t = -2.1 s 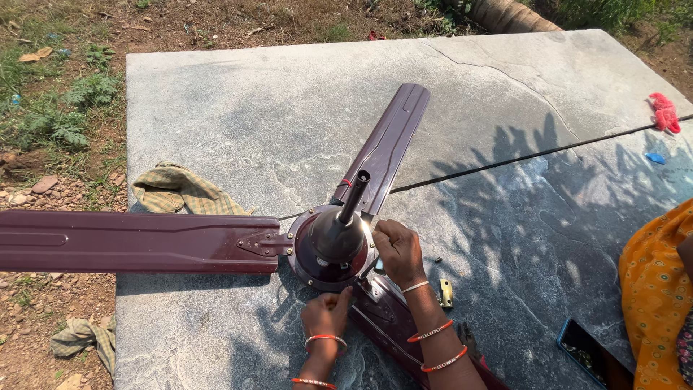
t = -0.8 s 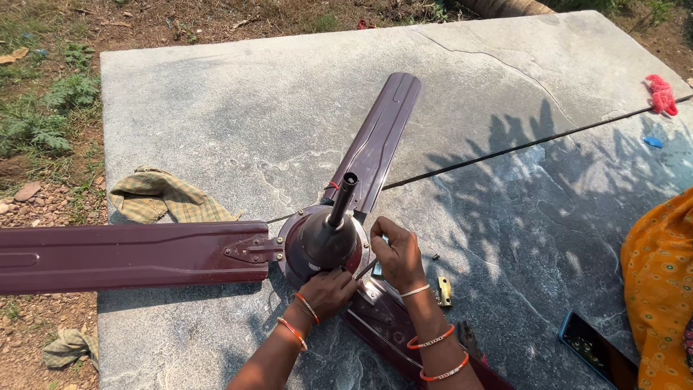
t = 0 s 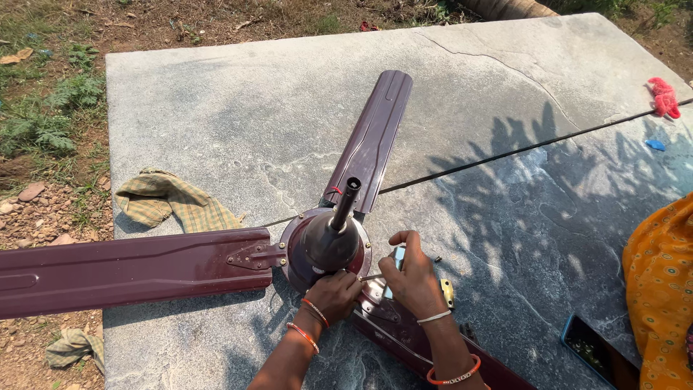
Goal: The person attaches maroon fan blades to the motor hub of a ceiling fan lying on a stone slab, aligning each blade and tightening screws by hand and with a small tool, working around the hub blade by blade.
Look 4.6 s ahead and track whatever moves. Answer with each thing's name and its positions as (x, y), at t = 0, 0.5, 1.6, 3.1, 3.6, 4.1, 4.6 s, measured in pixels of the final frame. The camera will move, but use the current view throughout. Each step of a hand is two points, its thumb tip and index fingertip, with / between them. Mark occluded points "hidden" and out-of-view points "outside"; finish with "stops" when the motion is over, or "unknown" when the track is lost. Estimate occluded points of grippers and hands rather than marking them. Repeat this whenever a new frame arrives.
metal T-handle screwdriver: (391, 272) (409, 228) (399, 248) stops
small dark screw: (437, 260) (437, 260) (437, 260) hidden hidden (359, 284) hidden
left hand: (358, 295)/(359, 287) (356, 297)/(357, 288) (346, 303)/(351, 289) (347, 300)/(348, 289) (341, 300)/(351, 279) (323, 291)/(319, 294) (325, 275)/(327, 280)
right hand: (386, 259)/(395, 241) (409, 257)/(411, 244) (442, 286)/(452, 286) (430, 264)/(429, 262) (386, 277)/(387, 267) (363, 290)/(363, 279) (398, 268)/(399, 269)

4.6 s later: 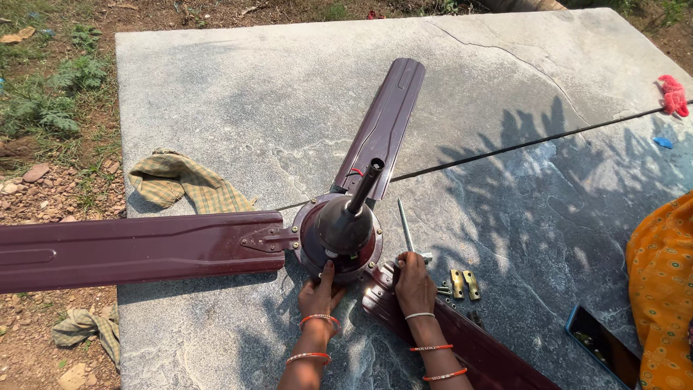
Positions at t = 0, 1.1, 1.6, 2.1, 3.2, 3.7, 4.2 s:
left hand: (330, 265)/(332, 270) (333, 270)/(324, 267) (328, 266)/(320, 269) (320, 241)/(302, 261) (319, 248)/(311, 265) stops

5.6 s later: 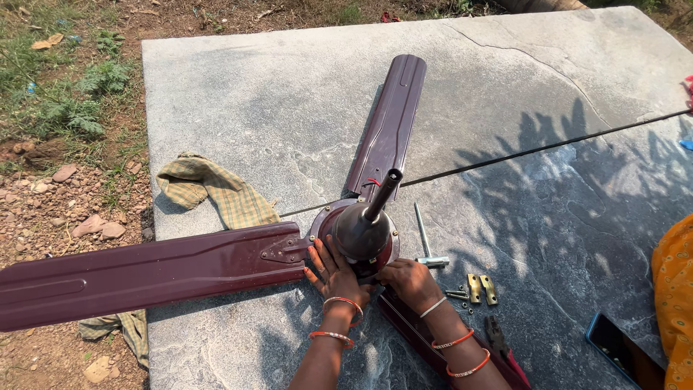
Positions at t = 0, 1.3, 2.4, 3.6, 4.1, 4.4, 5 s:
metal T-handle screwdriver: (427, 247) (427, 247) (437, 242) (414, 264) (399, 258) (401, 253) (392, 265)
right hand: (385, 280)/(381, 277) (387, 284)/(385, 273) (440, 258)/(443, 244) (424, 270)/(423, 253) (411, 267)/(407, 248) (410, 257)/(410, 242) (397, 256)/(385, 226)

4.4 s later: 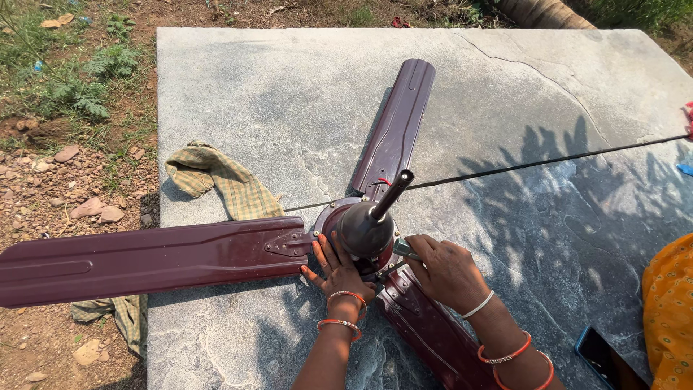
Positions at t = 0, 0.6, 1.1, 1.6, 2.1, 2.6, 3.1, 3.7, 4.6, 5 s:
metal T-handle screwdriver: (400, 255) (391, 266) (402, 257) (400, 256) (405, 254) (407, 253) (402, 252) (406, 259) (398, 251) (401, 257)
right hand: (407, 260)/(408, 245) (394, 258)/(384, 227) (402, 255)/(388, 247) (413, 258)/(412, 243) (407, 255)/(406, 234) (418, 266)/(404, 235) (398, 262)/(407, 242) (420, 276)/(399, 248) (395, 263)/(394, 255) (405, 274)/(397, 245)

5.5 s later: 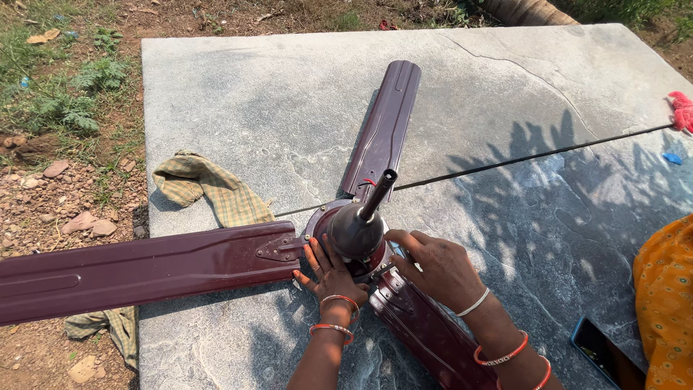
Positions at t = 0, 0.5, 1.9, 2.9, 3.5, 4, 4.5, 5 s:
right hand: (391, 259)/(391, 241) (405, 273)/(388, 245) (397, 266)/(397, 249) (400, 270)/(389, 248) (394, 258)/(399, 238) (407, 267)/(394, 244) (397, 254)/(402, 231) (417, 268)/(391, 248)

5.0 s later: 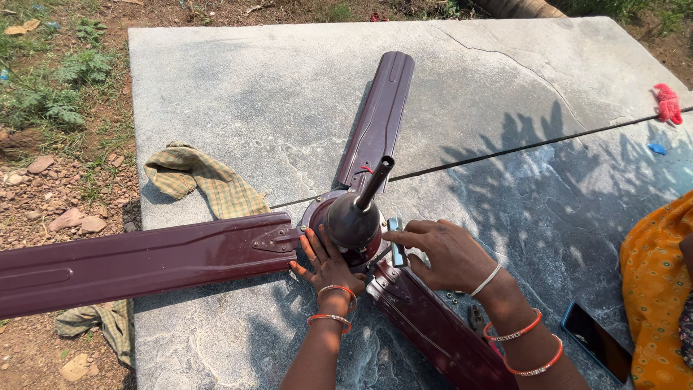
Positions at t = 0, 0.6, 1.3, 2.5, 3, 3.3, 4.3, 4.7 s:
metal T-handle screwdriver: (394, 245) (385, 241) (389, 245) (390, 241) (391, 243) (380, 252) (391, 247) (381, 254)
right hand: (411, 258)/(384, 239) (384, 249)/(383, 227) (390, 254)/(398, 238) (388, 251)/(399, 238) (407, 258)/(383, 237) (389, 257)/(391, 241) (402, 261)/(383, 237) (391, 259)/(394, 245)

